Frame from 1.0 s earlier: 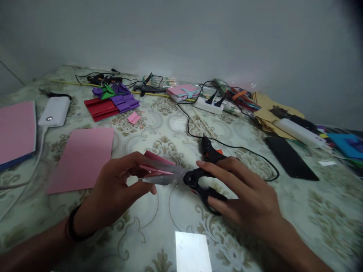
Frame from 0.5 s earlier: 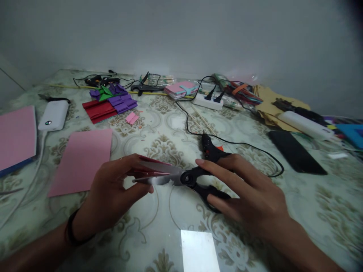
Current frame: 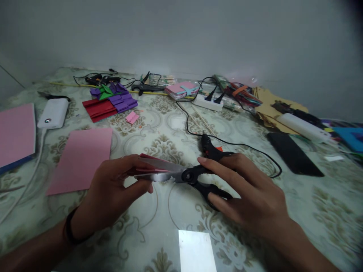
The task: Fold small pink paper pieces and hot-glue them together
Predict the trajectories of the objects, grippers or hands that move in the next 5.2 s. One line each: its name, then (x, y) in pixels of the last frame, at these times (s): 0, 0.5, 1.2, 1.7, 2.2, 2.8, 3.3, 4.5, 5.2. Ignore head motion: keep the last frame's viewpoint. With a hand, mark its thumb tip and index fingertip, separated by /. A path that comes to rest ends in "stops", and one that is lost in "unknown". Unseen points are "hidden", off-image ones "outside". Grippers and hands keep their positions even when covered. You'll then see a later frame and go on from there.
left hand: (150, 179)/(162, 168) (150, 178)/(159, 174) (149, 178)/(161, 174) (151, 181)/(159, 177) (149, 179)/(160, 174) (149, 178)/(162, 174) (151, 178)/(161, 174) (150, 180)/(162, 172) (150, 172)/(158, 169)
right hand: (207, 184)/(200, 161) (208, 181)/(197, 159) (208, 183)/(200, 160) (208, 185)/(199, 161) (210, 185)/(199, 163) (211, 184)/(201, 163) (211, 185)/(201, 163) (213, 185)/(200, 164) (213, 178)/(197, 161)

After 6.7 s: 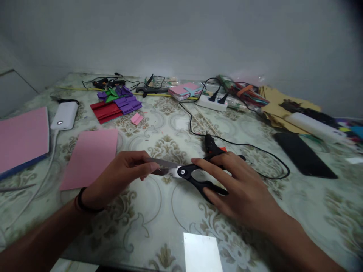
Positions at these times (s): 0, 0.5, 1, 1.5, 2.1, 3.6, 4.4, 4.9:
black-handled scissors: (185, 172) (188, 171) (195, 163) (186, 165) (175, 173) (177, 176) stops
left hand: (158, 165)/(146, 177) (159, 167)/(151, 179) (156, 161)/(152, 172) (167, 169)/(166, 182) (163, 175)/(152, 184) (166, 186)/(157, 187) (170, 177)/(171, 189) (165, 182)/(165, 191)
right hand: (205, 179)/(194, 161) (207, 178)/(198, 159) (215, 172)/(206, 154) (203, 175)/(196, 156) (192, 180)/(186, 162) (193, 184)/(185, 166) (195, 182)/(188, 163) (196, 184)/(187, 166)

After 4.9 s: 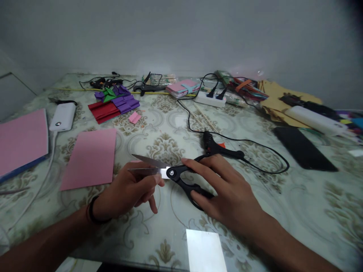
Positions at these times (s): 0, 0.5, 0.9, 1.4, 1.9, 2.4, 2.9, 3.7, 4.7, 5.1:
left hand: (161, 179)/(162, 188) (167, 184)/(158, 193) (171, 181)/(162, 187) (158, 179)/(150, 188) (157, 180)/(145, 190) (156, 181)/(142, 183) (155, 177)/(156, 186) (154, 181)/(149, 188) (153, 182)/(145, 187) (159, 177)/(145, 189)
right hand: (192, 181)/(183, 163) (194, 181)/(184, 162) (194, 181)/(185, 161) (188, 181)/(181, 162) (186, 182)/(179, 163) (186, 182)/(179, 163) (188, 183)/(181, 164) (185, 185)/(179, 165) (189, 179)/(182, 161) (188, 181)/(182, 162)

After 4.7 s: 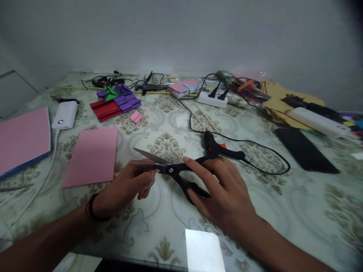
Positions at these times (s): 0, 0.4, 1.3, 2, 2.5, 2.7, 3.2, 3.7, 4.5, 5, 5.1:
black-handled scissors: (173, 170) (173, 172) (177, 168) (176, 168) (174, 168) (175, 167) (177, 166) (180, 164) (186, 162) (198, 159) (203, 154)
left hand: (155, 180)/(146, 185) (160, 175)/(147, 187) (161, 169)/(157, 180) (158, 168)/(151, 185) (153, 175)/(148, 184) (158, 173)/(152, 189) (156, 162)/(156, 180) (160, 167)/(157, 177) (153, 161)/(146, 182) (163, 172)/(164, 174) (162, 170)/(161, 174)
right hand: (190, 178)/(184, 160) (189, 179)/(184, 160) (194, 176)/(188, 158) (192, 176)/(188, 158) (189, 179)/(184, 159) (191, 178)/(186, 158) (193, 177)/(188, 157) (196, 173)/(191, 154) (200, 172)/(194, 151) (198, 171)/(202, 147) (200, 167)/(207, 143)

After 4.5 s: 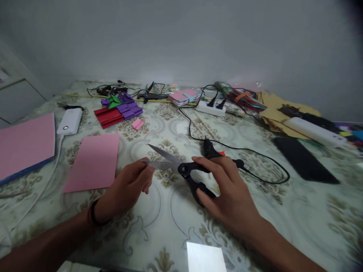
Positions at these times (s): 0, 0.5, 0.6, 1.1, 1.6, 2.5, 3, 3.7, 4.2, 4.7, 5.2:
black-handled scissors: (185, 169) (197, 167) (202, 163) (210, 149) (178, 135) (159, 130) stops
small folded pink paper piece: hidden hidden hidden hidden (139, 172) (151, 173) (169, 187) (170, 180) (165, 177) (166, 174) (169, 179)
black hot glue gun with orange trigger: (216, 153) (216, 153) (216, 153) (216, 153) (216, 153) (216, 153) (216, 153) (217, 157) (232, 150) (213, 173) (210, 181)
left hand: (154, 168)/(147, 188) (163, 179)/(164, 182) (162, 177)/(161, 181) (146, 163)/(139, 183) (142, 182)/(148, 166) (156, 174)/(157, 165) (167, 184)/(166, 185) (160, 177)/(172, 179) (159, 182)/(170, 175) (163, 182)/(169, 174) (166, 183)/(175, 179)
right hand: (199, 180)/(193, 159) (197, 178)/(201, 156) (199, 175)/(205, 152) (202, 165)/(209, 147) (180, 143)/(180, 132) (154, 172)/(150, 163) (173, 184)/(171, 186) (220, 162)/(215, 152) (220, 155)/(227, 160) (200, 180)/(208, 183) (198, 187)/(206, 192)

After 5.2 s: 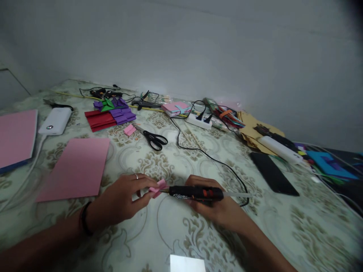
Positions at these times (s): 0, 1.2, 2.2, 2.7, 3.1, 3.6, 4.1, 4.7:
small folded pink paper piece: (158, 188) (157, 189) (161, 191) (162, 192) (162, 192) (160, 190) (158, 186) (155, 181)
black hot glue gun with orange trigger: (196, 193) (199, 205) (198, 207) (197, 207) (196, 207) (199, 206) (202, 204) (206, 200)
left hand: (154, 192)/(163, 188) (145, 184)/(157, 184) (153, 196)/(166, 187) (155, 197)/(163, 196) (155, 197)/(165, 193) (154, 195)/(166, 182) (149, 192)/(162, 179) (145, 189)/(157, 173)
right hand: (184, 197)/(192, 202) (186, 207)/(190, 210) (181, 206)/(192, 214) (181, 207)/(194, 214) (180, 207)/(194, 214) (182, 205)/(195, 212) (184, 201)/(198, 209) (189, 197)/(201, 207)

